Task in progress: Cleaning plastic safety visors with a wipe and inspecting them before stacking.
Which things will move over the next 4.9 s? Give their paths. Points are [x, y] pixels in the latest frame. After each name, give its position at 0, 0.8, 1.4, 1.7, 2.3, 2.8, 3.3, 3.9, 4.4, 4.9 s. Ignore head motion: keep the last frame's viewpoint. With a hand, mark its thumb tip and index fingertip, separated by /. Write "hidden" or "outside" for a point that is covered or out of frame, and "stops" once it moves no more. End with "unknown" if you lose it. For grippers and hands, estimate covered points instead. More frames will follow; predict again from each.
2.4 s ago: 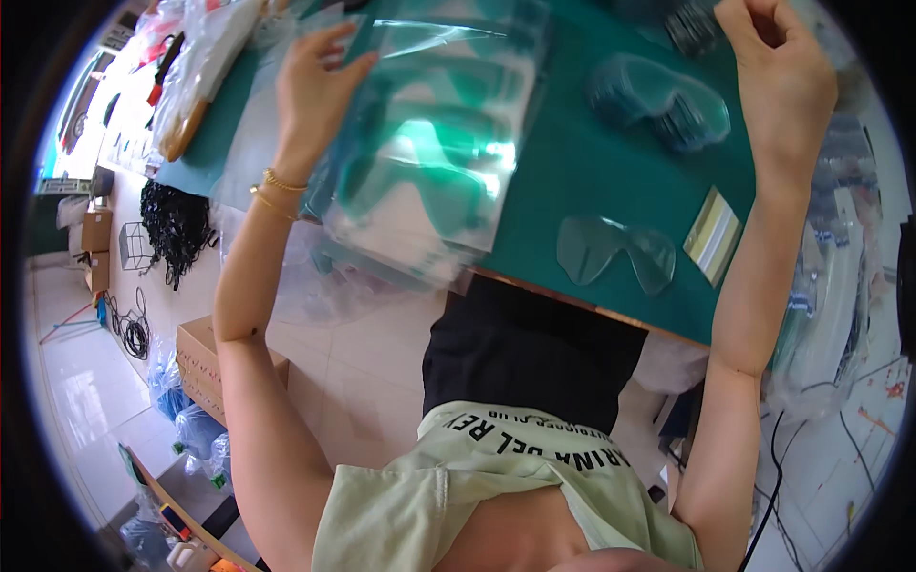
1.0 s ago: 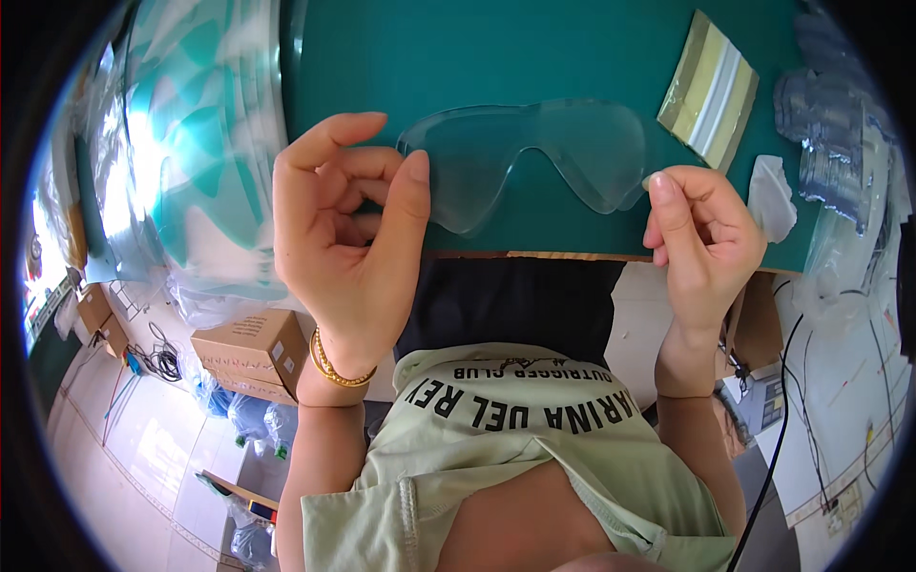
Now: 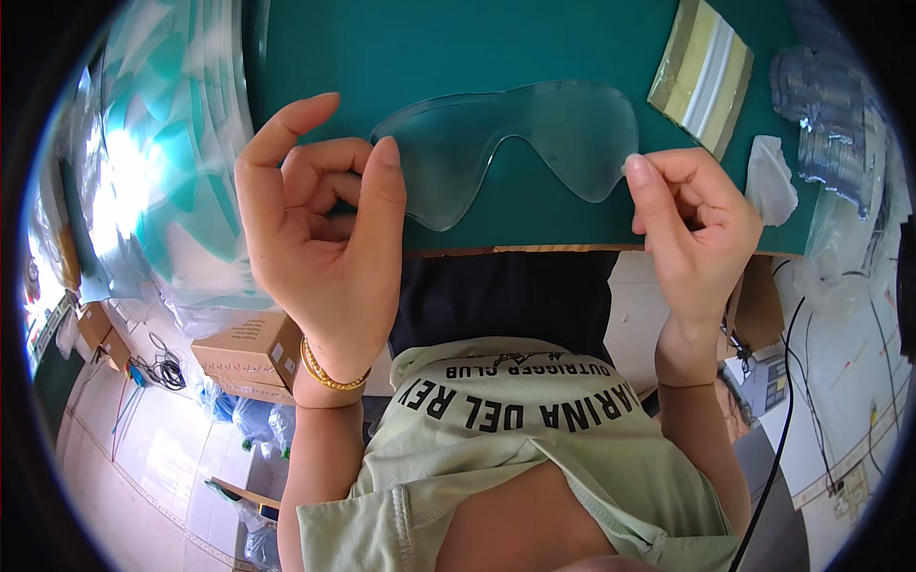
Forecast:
yellow-and-white striped squeegee card: [701, 77] [632, 115] [665, 121] [587, 92] [449, 122] [455, 136] [791, 142] [791, 142] [724, 78] [707, 71]
white cleaning wipe: [770, 180] [770, 180] [770, 180] [770, 180] [770, 180] [770, 180] [770, 180] [770, 180] [738, 174] [680, 166]
clear plastic visor lens: [507, 126] [507, 126] [507, 126] [507, 126] [507, 126] [507, 126] [543, 118] hidden hidden hidden
clear plastic visor lens: hidden hidden hidden hidden hidden hidden hidden [581, 130] [548, 116] [505, 125]
green-tinted protective film: [504, 129] [498, 122] [505, 127] [460, 156] [407, 172] [407, 172] [541, 117] hidden hidden hidden
left hand: [388, 149]/[327, 105] [386, 145]/[334, 97] [410, 156]/[340, 89] [401, 173]/[318, 97] [374, 192]/[343, 123] [368, 209]/[348, 141] [491, 134]/[482, 71] unknown
right hand: [631, 162]/[643, 185] [640, 122]/[691, 55] [667, 106]/[699, 52] [597, 96]/[633, 46] [487, 122]/[521, 41] [491, 120]/[529, 43] unknown

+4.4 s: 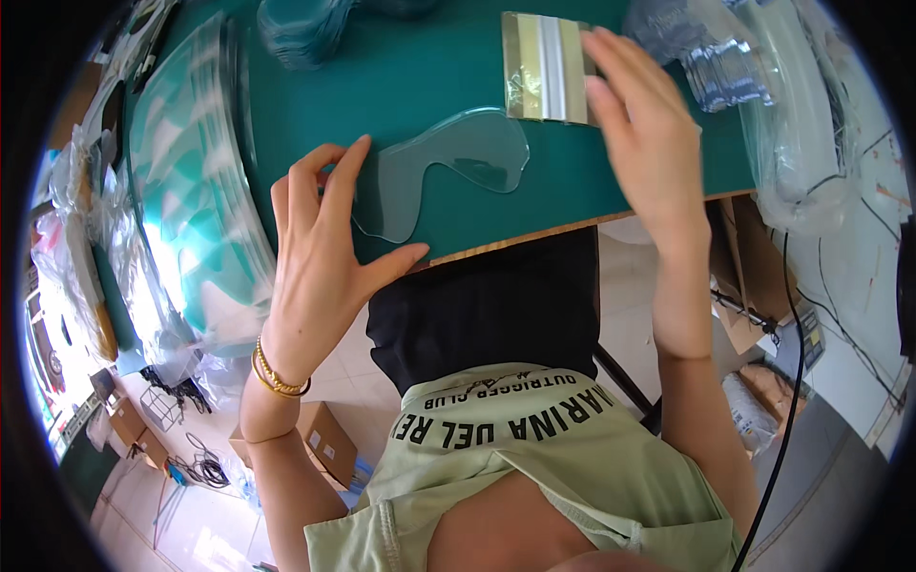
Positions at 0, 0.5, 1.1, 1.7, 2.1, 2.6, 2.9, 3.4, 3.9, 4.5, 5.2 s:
yellow-and-white striped squeegee card: [551, 69] [511, 73] stops
white cleaning wipe: [618, 138] [549, 148] [383, 230] [488, 159] [659, 136] [661, 116] stops
clear plastic visor lens: [438, 157] [416, 172] stops
green-tinted protective film: hidden hidden hidden hidden [228, 267] [206, 254] [196, 274] [217, 261] [210, 76] [377, 66] [541, 225]
clear plastic backing sheet: hidden hidden hidden hidden [238, 282] [212, 260] [213, 289] [224, 287] [236, 232] hidden hidden
left hand: [403, 238]/[370, 151] [383, 260]/[341, 180] [384, 257]/[347, 184] [382, 259]/[340, 186] [196, 297]/[157, 287] [173, 298]/[168, 292] [170, 302]/[173, 289] [184, 302]/[182, 288] [196, 304]/[174, 278] [201, 307]/[212, 252] [385, 292]/[377, 275]
right hand: [599, 86]/[595, 48] [551, 139]/[547, 110] [390, 217]/[382, 211] [474, 143]/[480, 137] [671, 102]/[675, 96] [182, 242]/[160, 244] [170, 290]/[158, 278] [176, 296]/[161, 283] [201, 67]/[217, 62] [332, 190]/[304, 130] [551, 193]/[555, 186]

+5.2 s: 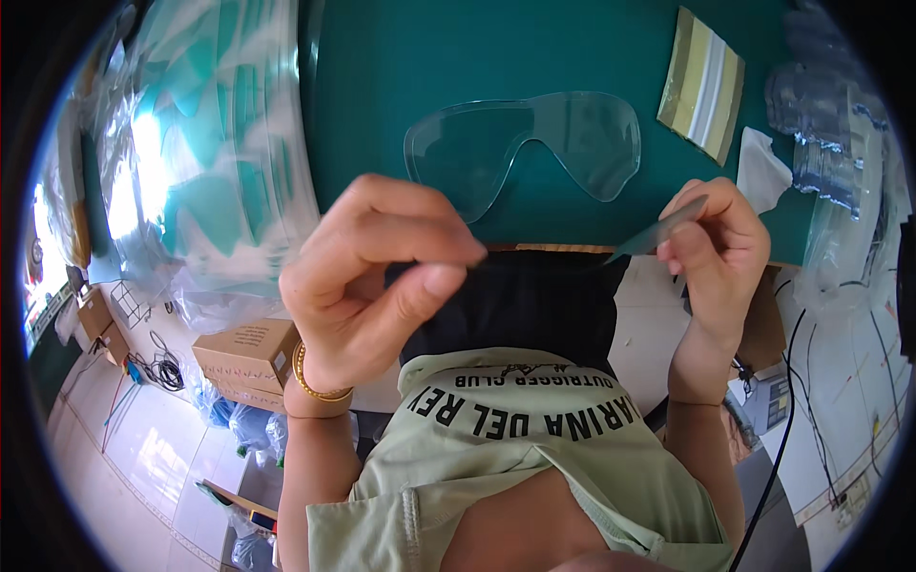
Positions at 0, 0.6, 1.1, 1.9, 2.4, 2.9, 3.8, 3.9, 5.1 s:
yellow-and-white striped squeegee card: [701, 86] [701, 86] [701, 86] [701, 86] [702, 82] [618, 115] [607, 103] [574, 94] [454, 112]
green-tinted protective film: [637, 240] [528, 139] [528, 141] [529, 139] [530, 135] [527, 140] [516, 153] [492, 151] [428, 179]
left hand: [469, 281]/[467, 258] [425, 157]/[386, 83] stops
right hand: [673, 220]/[673, 212] [644, 143]/[640, 158] [644, 142]/[642, 163] [643, 141]/[640, 164] [704, 89]/[762, 83] [615, 120]/[662, 62] [609, 106]/[642, 75] [588, 97]/[621, 81] [472, 142]/[517, 87]

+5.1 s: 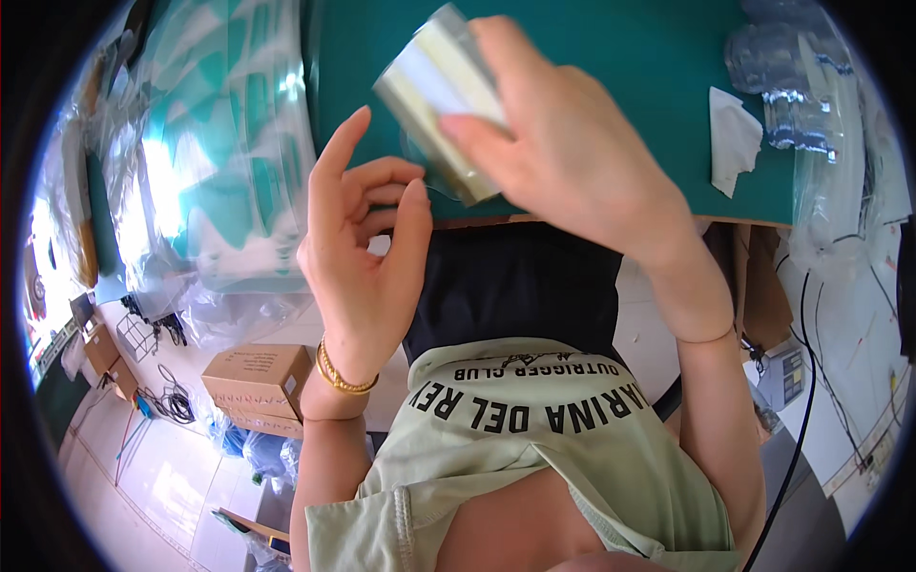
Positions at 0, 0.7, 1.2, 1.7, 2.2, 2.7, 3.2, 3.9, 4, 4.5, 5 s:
yellow-and-white striped squeegee card: [444, 106] [661, 63] [661, 63] [668, 51] [655, 44] stops
white cleaning wipe: [734, 139] [734, 139] [734, 139] [734, 139] [721, 139] [506, 112] [580, 114] [467, 165] [451, 154] [705, 150] [705, 150]
clear plastic visor lens: [425, 164] [538, 113] outside hidden hidden hidden hidden hidden hidden hidden hidden
clear plastic visor lens: hidden hidden hidden [494, 110] [503, 123] [554, 110] stops
green-tinted protective film: [425, 164] [538, 113] outside hidden hidden hidden hidden hidden hidden hidden hidden
green-tinted protective film: hidden hidden hidden hidden hidden hidden hidden hidden hidden [221, 203] [239, 151]
clear plastic backing sheet: hidden hidden hidden hidden hidden hidden hidden hidden hidden [229, 217] [256, 152]
left hand: [410, 187]/[362, 117] [488, 130]/[492, 83] outside [469, 167]/[465, 65] [457, 198]/[440, 92] [448, 200]/[428, 107] [452, 199]/[430, 107] [456, 200]/[429, 112] [454, 194]/[431, 107] [436, 230]/[407, 131] [171, 167]/[159, 135]
right hand: [461, 127]/[495, 78] [842, 104]/[839, 77] [840, 117]/[843, 85] [639, 89]/[635, 56] [733, 139]/[734, 113] [511, 108]/[511, 92] [578, 109]/[583, 94] [492, 167]/[497, 159] [468, 146]/[478, 135] [732, 135]/[741, 110] [272, 20]/[221, 19]

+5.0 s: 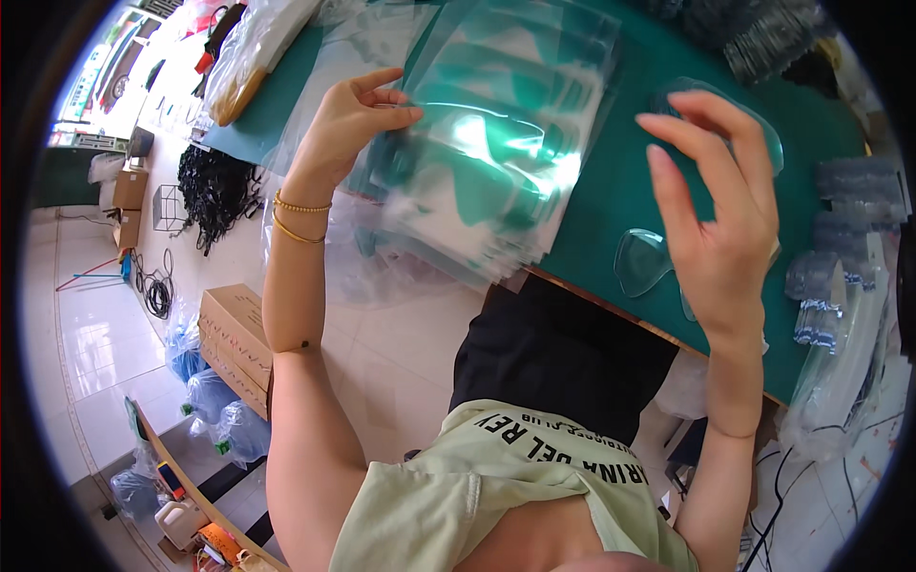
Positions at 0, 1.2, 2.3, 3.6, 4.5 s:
yellow-and-white striped squeegee card: [752, 252] [752, 252] [752, 252] [752, 252] [725, 289]
green-tinted protective film: [479, 154] hidden [666, 271] [664, 271] [664, 264]
left hand: [416, 111]/[409, 77] [447, 99]/[483, 75] [617, 253]/[624, 219] [612, 255]/[620, 213] [619, 245]/[622, 207]
right hand: [667, 151]/[658, 127] [718, 98]/[727, 89] [719, 297]/[712, 315] [727, 288]/[729, 311] [731, 291]/[752, 269]

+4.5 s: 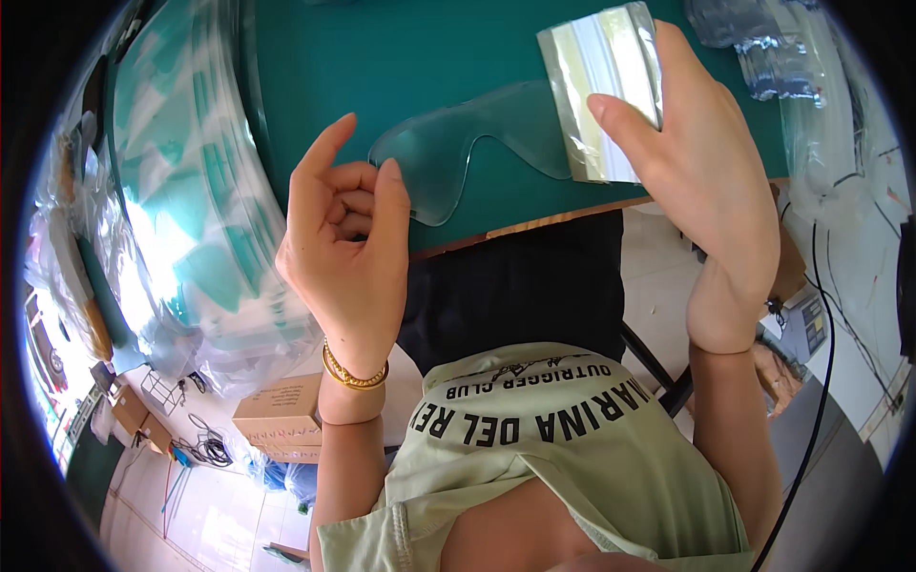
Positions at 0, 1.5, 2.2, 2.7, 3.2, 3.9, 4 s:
yellow-and-white striped squeegee card: [601, 94] [433, 113] outside stops
white cleaning wipe: [681, 114] [681, 114] [681, 114] [681, 114] [681, 114] [422, 172] [446, 127]
clear plastic visor lens: [477, 132] [477, 132] [501, 127] outside hidden hidden hidden
clear plastic visor lens: hidden hidden hidden [776, 12] [477, 108] [469, 124] [469, 124]
green-tinted protective film: [472, 134] [412, 185] [504, 128] outside hidden hidden hidden
left hand: [390, 168]/[354, 126] [384, 208]/[337, 144] [452, 157]/[440, 84] outside [350, 56]/outside [424, 221]/[376, 138] [423, 223]/[377, 141]
right hand: [605, 98]/[622, 44] [454, 131]/[489, 92] [695, 55]/[662, 62] [807, 48]/[804, 18] [569, 103]/[576, 35] [463, 178]/[441, 169] [465, 141]/[443, 130]

